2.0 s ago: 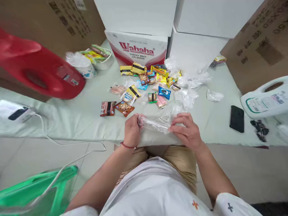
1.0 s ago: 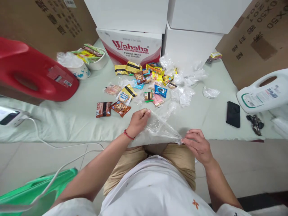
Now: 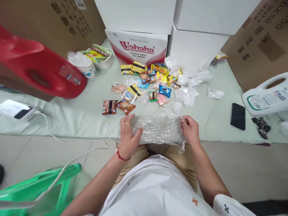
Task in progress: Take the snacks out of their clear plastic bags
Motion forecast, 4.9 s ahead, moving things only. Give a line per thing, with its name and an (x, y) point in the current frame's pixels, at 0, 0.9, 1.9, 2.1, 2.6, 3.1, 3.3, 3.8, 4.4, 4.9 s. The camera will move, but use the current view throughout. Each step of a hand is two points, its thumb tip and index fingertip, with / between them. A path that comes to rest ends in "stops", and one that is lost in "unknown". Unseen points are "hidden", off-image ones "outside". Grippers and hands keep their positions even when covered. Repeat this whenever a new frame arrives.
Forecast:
blue snack packet: (165, 91) (165, 91) (165, 91) (165, 91) (165, 91) (163, 91) (166, 92) (163, 93) (161, 90) (173, 87)
pink snack packet: (162, 100) (162, 100) (162, 100) (162, 100) (162, 100) (162, 100) (162, 100) (162, 100) (160, 100) (168, 94)
crumpled clear plastic wad: (189, 96) (189, 96) (189, 96) (189, 96) (191, 86) (201, 85) stops
left hand: (141, 126)/(136, 115) (128, 107)/(128, 111) (149, 115)/(150, 107) (149, 115)/(150, 107) (148, 123)/(151, 114) (153, 124)/(155, 114) (152, 126)/(155, 116) stops
right hand: (181, 117)/(180, 121) (178, 116)/(178, 121) (178, 139)/(171, 139) (189, 145)/(184, 145) (187, 95)/(187, 86) (168, 99)/(162, 88) (176, 93)/(171, 85) (167, 95)/(162, 88) (160, 95)/(164, 91) (171, 91)/(174, 90)

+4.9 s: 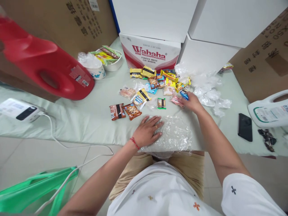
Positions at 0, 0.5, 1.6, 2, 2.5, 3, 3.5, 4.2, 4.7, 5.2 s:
clear plastic wrap sheet: (172, 135) (173, 135) (170, 134) (170, 134) (170, 134) (170, 134) (170, 135) (167, 135) (166, 133) (167, 132)
blue snack packet: (184, 95) (178, 100) (187, 114) (183, 102) (189, 109) (191, 110) (188, 116) (169, 126) stops
pink snack packet: (177, 100) (174, 101) (168, 128) (168, 128) (168, 128) (168, 128) (168, 128) (168, 128) hidden hidden
left hand: (161, 133)/(164, 123) (162, 133)/(164, 123) (158, 121)/(161, 115) (157, 122)/(162, 115) (158, 122)/(162, 115) (157, 120)/(162, 115) (158, 122)/(162, 115) (154, 119)/(160, 112) (145, 157)/(156, 156) (151, 150)/(153, 141)
right hand: (180, 98)/(183, 96) (177, 105)/(179, 100) (181, 118)/(182, 113) (180, 106)/(181, 102) (184, 112)/(186, 109) (189, 114)/(191, 106) (186, 120)/(186, 112) (186, 138)/(181, 132) (189, 153)/(183, 150) (191, 128)/(190, 130)

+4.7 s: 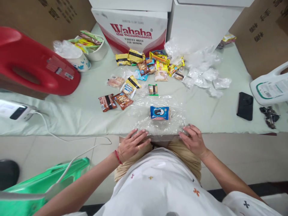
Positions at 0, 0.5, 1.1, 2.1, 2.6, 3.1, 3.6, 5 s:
clear plastic wrap sheet: (159, 120) (157, 118) (156, 110) (154, 113) (151, 110) (149, 108) (161, 114) (161, 116)
left hand: (141, 144)/(151, 143) (143, 137)/(142, 129) (121, 110)/(118, 101) (152, 116)/(158, 116) (143, 120)/(149, 117) (137, 111)/(133, 112) (159, 113)/(160, 112) (156, 120)/(163, 116)
right hand: (183, 137)/(177, 135) (182, 112)/(181, 114) (178, 96)/(178, 92) (165, 120)/(155, 114) (163, 121)/(157, 123) (157, 113)/(153, 105) (162, 122)/(156, 117) (166, 115)/(166, 117)

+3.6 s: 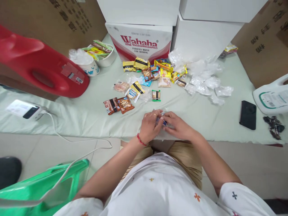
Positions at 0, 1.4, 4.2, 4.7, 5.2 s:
clear plastic wrap sheet: (163, 119) (163, 121) (238, 54) stops
blue snack packet: (164, 120) (163, 119) (238, 54) stops
crumpled clear plastic wrap: (224, 91) (224, 91) (223, 84) (211, 93) (196, 118)
left hand: (161, 118)/(162, 117) (158, 124)/(165, 121) (148, 117)/(149, 117) (149, 117)/(150, 118) (177, 124)/(175, 123)
right hand: (163, 127)/(158, 122) (168, 120)/(168, 122) (223, 83)/(228, 79) (214, 89)/(216, 90) (194, 119)/(194, 118)

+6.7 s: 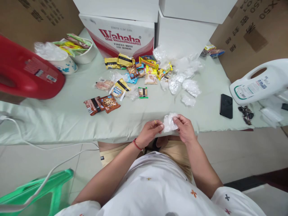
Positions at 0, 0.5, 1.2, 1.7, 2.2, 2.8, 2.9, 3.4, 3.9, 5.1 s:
crumpled clear plastic wrap: (170, 122) (166, 123) (164, 114) (165, 115) (163, 113) (154, 110) (155, 113) (159, 110) (175, 115) hidden
left hand: (166, 125)/(162, 129) (162, 122)/(162, 120) (153, 123)/(154, 124) (150, 121)/(149, 114) (154, 113)/(155, 117) (140, 110)/(140, 115) (137, 111)/(136, 114) (144, 113)/(140, 116) (150, 111)/(144, 104) unknown
right hand: (173, 117)/(174, 119) (170, 116)/(169, 119) (171, 107)/(174, 111) (176, 107)/(176, 110) (169, 110)/(170, 112) (165, 111)/(165, 115) (168, 109)/(168, 114) (178, 110)/(179, 113) (186, 109)/(187, 111) (165, 115)/(168, 118)

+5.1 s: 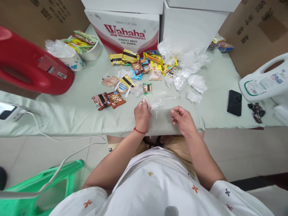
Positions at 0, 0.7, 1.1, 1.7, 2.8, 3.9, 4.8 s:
crumpled clear plastic wrap: hidden (152, 104) (157, 104) (160, 110) (166, 112) stops
right hand: (170, 110)/(173, 113) (175, 110)/(178, 112) (157, 112)/(160, 114) (189, 108)/(192, 109) (183, 113)/(186, 114) (189, 103)/(188, 103) (183, 98)/(181, 89)

